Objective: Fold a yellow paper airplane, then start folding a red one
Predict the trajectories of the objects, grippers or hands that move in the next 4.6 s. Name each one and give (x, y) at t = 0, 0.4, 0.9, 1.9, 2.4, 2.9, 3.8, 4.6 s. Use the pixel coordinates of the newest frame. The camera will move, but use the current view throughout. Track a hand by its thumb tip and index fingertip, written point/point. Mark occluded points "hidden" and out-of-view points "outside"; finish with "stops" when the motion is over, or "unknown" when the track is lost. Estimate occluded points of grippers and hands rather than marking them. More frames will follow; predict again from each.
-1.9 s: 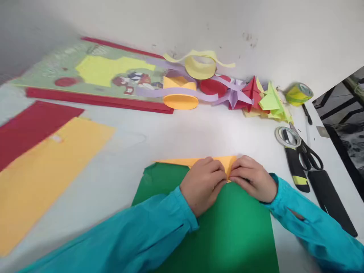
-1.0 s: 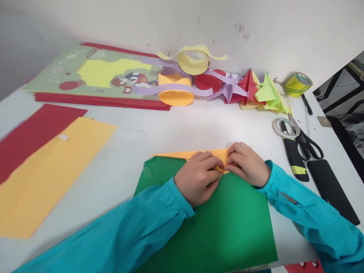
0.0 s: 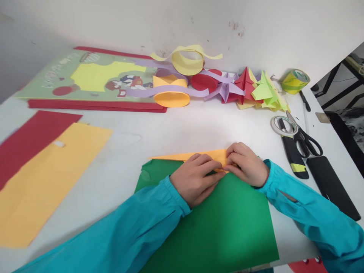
left hand: (219, 180)/(226, 175) (219, 179)/(226, 174) (219, 180)/(226, 175) (220, 178)/(225, 175) (222, 186)/(228, 175) (221, 186)/(227, 177) (223, 184)/(222, 183) (229, 180)/(229, 177)
right hand: (223, 167)/(228, 168) (228, 166)/(235, 167) (228, 167)/(235, 168) (228, 166)/(235, 168) (230, 166)/(233, 163) (235, 158)/(232, 160) stops

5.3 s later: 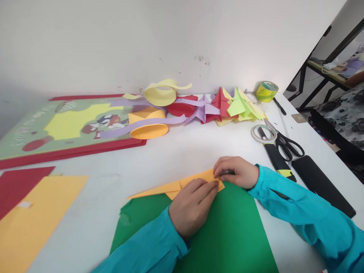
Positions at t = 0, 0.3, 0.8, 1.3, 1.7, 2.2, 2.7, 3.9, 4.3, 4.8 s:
left hand: (213, 193)/(223, 188) (217, 195)/(224, 191) (217, 196)/(223, 192) (211, 197)/(214, 195) (198, 205)/(209, 201) (201, 204)/(210, 201) (200, 208)/(213, 199) (205, 203)/(214, 198) (206, 206)/(214, 202) (208, 208)/(215, 204)
right hand: (219, 178)/(215, 181) (221, 177)/(216, 179) (222, 179)/(217, 181) (218, 196)/(215, 188) (214, 191)/(219, 190) (214, 190)/(220, 190) (215, 189)/(221, 190) (217, 181)/(217, 176) (218, 187)/(215, 179) (219, 189)/(213, 182)

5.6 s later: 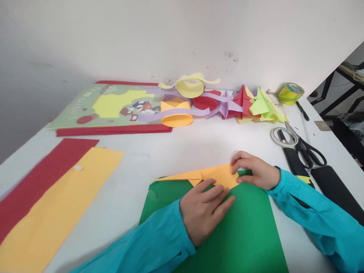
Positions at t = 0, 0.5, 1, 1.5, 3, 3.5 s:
yellow paper airplane: (212, 173) (217, 174) (215, 178) (228, 174) (232, 171) (244, 175)
left hand: (227, 204)/(235, 197) (210, 187)/(213, 171) (206, 180)/(213, 170) (207, 183)/(218, 170) (205, 182)/(217, 169) (206, 185)/(214, 161)
right hand: (236, 179)/(232, 176) (235, 195)/(229, 176) (232, 182)/(229, 180) (242, 175)/(245, 159) (243, 186)/(240, 153) (246, 177)/(248, 172)

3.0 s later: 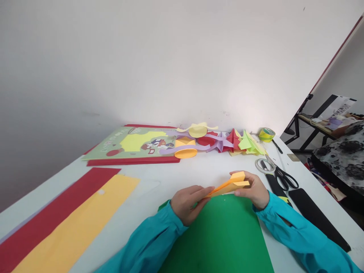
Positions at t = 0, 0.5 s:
yellow paper airplane: (226, 187) (234, 190)
right hand: (233, 196)/(231, 174) (235, 191)/(237, 187)

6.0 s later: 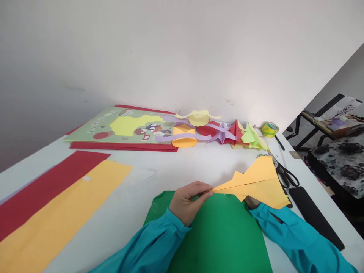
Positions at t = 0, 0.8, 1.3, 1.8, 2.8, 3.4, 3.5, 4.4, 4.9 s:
yellow paper airplane: (253, 183) (253, 176) (253, 176) (253, 175) (253, 175) (251, 178) (251, 178) (224, 199) (222, 195)
left hand: (211, 192)/(214, 191) (212, 195)/(213, 198) (212, 195)/(213, 199) (212, 195)/(212, 199) (215, 196)/(215, 197) (214, 200)/(215, 200) (214, 200)/(216, 202) (216, 193)/(213, 209) (205, 179)/(206, 206)

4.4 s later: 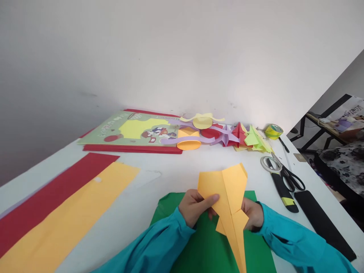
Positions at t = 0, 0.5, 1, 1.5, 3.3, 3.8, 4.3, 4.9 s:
yellow paper airplane: (229, 202) (226, 197) (226, 197) (223, 202) (216, 214) (216, 211) (218, 205) (219, 198)
left hand: (220, 195)/(217, 212) (210, 181)/(210, 209) (213, 186)/(213, 204) (220, 197)/(217, 191) unknown
right hand: (241, 244)/(218, 215) (238, 227)/(225, 213) (236, 230)/(219, 211) (233, 237)/(223, 233) (230, 256)/(214, 233) (227, 251)/(213, 233) (225, 240)/(212, 226) (224, 232)/(214, 220)

